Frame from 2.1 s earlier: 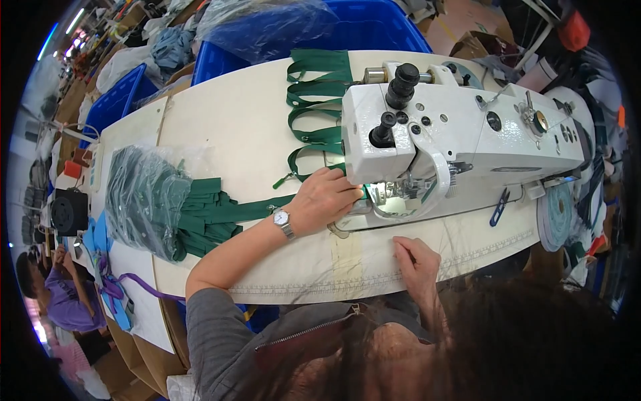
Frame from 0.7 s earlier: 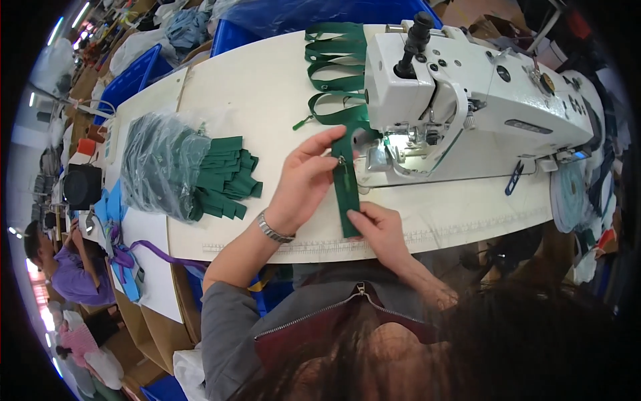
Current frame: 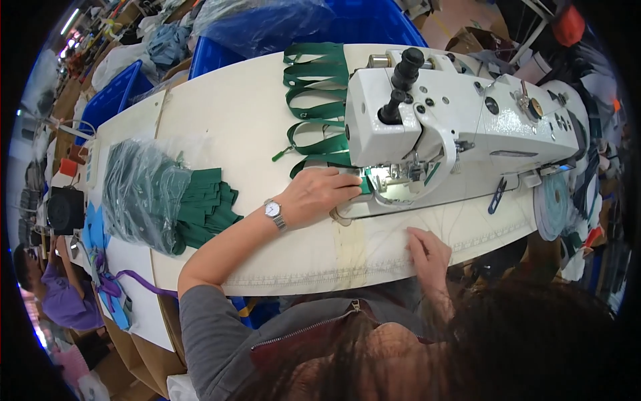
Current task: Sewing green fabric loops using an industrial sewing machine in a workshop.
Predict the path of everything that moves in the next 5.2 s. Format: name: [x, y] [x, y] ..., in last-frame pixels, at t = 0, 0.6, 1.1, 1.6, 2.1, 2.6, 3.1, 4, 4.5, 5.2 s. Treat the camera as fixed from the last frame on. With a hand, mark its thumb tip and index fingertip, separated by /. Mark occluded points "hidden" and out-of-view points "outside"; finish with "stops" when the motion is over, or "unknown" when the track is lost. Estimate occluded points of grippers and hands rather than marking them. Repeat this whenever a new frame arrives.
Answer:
green zipper strip: [302, 168] [304, 163] [304, 161] [305, 151] [294, 142] stops
green zipper strip: hidden hidden hidden hidden hidden [219, 179] [285, 185] [282, 180] [283, 181] [277, 174]
left hand: [345, 198]/[353, 191] [349, 191]/[357, 185] [350, 190]/[358, 183] [328, 174]/[333, 168] [204, 190]/[206, 182] [237, 170]/[239, 163] [344, 200]/[360, 189] [341, 188]/[354, 179] [345, 192]/[357, 184] [332, 176]/[343, 166]
right hand: [412, 239]/[410, 231] [409, 238]/[408, 229] [410, 236]/[409, 227] [409, 234]/[407, 226] [416, 223]/[414, 216] [417, 229]/[414, 220] [406, 236]/[405, 227] stops

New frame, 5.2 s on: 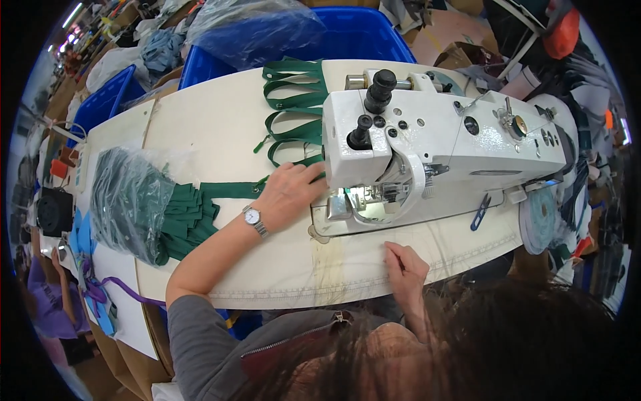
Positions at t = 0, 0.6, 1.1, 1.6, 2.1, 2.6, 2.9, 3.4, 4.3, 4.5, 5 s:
green zipper strip: [260, 188] [314, 208] [288, 204] [278, 181] [278, 177] [277, 177] [282, 172] [274, 164] stops
green zipper strip: hidden hidden hidden hidden hidden hidden hidden hidden hidden [176, 197] [252, 212]
left hand: [315, 192]/[326, 182] [293, 208]/[299, 179] [325, 246]/[353, 241] [322, 212]/[341, 203] [329, 206]/[341, 198] [332, 209]/[341, 201] [332, 204]/[342, 196] [292, 207]/[298, 200] [183, 195]/[184, 189] [193, 193]/[197, 187] [325, 214]/[337, 207]
right hand: [387, 252]/[388, 245] [326, 245]/[315, 247] [345, 245]/[334, 257] [383, 257]/[376, 249] [382, 253]/[377, 246] [382, 253]/[378, 246] [384, 252]/[379, 245] [386, 248]/[381, 242] [389, 239]/[385, 233] [388, 244]/[386, 238] [379, 252]/[377, 245]

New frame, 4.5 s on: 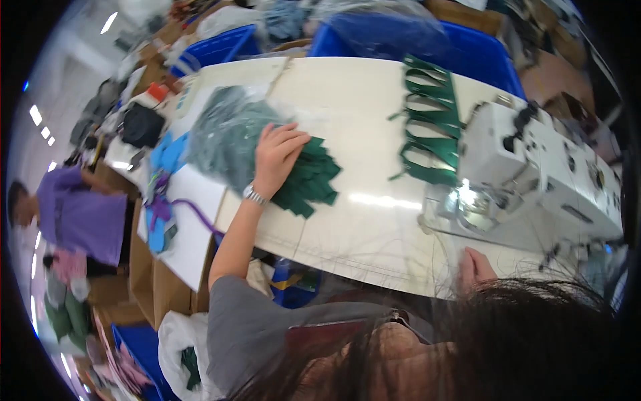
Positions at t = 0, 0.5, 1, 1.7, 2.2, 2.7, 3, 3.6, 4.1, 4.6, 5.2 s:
green zipper strip: [285, 150] [358, 186] [359, 183] [362, 183] [362, 184] [361, 181] [362, 179] [406, 206] [420, 211] [395, 181] [394, 166]
left hand: [304, 152]/[310, 148] [422, 209]/[434, 205] [427, 203]/[438, 199] [431, 204]/[438, 200] [431, 205]/[440, 201] [430, 204]/[440, 201] [432, 198]/[441, 194] [411, 210]/[433, 194] [408, 208]/[428, 199] [418, 220]/[438, 218] [422, 202]/[434, 201]
right hand: [463, 255]/[462, 249] [456, 258]/[456, 251] [456, 257]/[456, 250] [457, 256]/[456, 249] [458, 257]/[456, 249] [455, 258]/[456, 250] [456, 257]/[457, 249] [401, 251]/[404, 235] [423, 241]/[416, 241] [449, 243]/[442, 240] [463, 261]/[461, 252]

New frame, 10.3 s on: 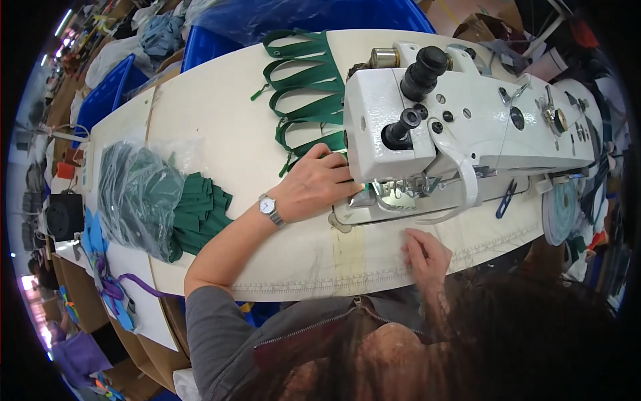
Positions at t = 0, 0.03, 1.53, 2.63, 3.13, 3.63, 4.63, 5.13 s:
green zipper strip: [298, 158] [299, 158] [283, 162] stops
green zipper strip: hidden hidden hidden [226, 191] [263, 200] [261, 196] [258, 192] [290, 197]
left hand: [348, 190]/[357, 185] [348, 190]/[357, 185] [280, 169]/[281, 167] [244, 188]/[247, 182] [348, 205]/[359, 194] [347, 192]/[359, 182] [351, 185]/[357, 178] [292, 208]/[304, 174]
right hand: [410, 241]/[407, 232] [410, 241]/[407, 232] [413, 238]/[410, 229] [411, 231]/[409, 224] [405, 240]/[403, 231] [405, 239]/[403, 230] [406, 237]/[403, 227] [372, 253]/[374, 235]

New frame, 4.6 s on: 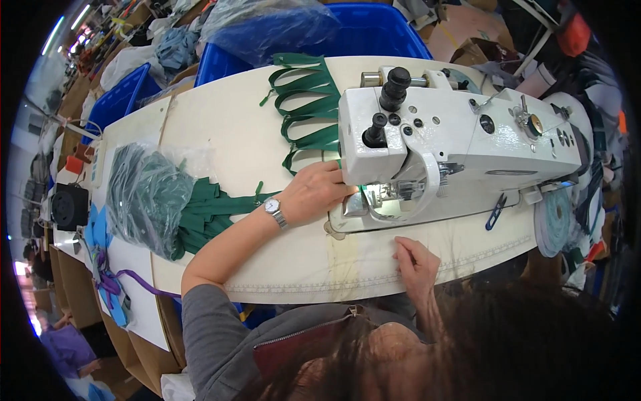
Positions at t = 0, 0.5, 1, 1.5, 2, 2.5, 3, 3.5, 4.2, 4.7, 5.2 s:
green zipper strip: [260, 203] [291, 208] [315, 205] [300, 192] [295, 183] [295, 180] [296, 176] [297, 174] [291, 171] stops
green zipper strip: hidden hidden hidden hidden hidden hidden hidden hidden hidden [240, 204] [269, 209]
left hand: [347, 198]/[353, 192] [292, 216]/[305, 185] [314, 227]/[330, 215] [339, 231]/[352, 225] [334, 209]/[346, 207] [340, 206]/[349, 201] [342, 204]/[353, 199] [316, 191]/[320, 186] [205, 201]/[206, 195] [291, 212]/[301, 205] [345, 214]/[357, 204]
right hand: [399, 248]/[396, 240] [366, 263]/[368, 246] [350, 237]/[344, 224] [387, 240]/[396, 209] [414, 253]/[415, 235] [414, 251]/[414, 235] [416, 250]/[416, 237] [415, 250]/[415, 236] [419, 241]/[417, 228] [412, 245]/[410, 234] [412, 251]/[409, 241]

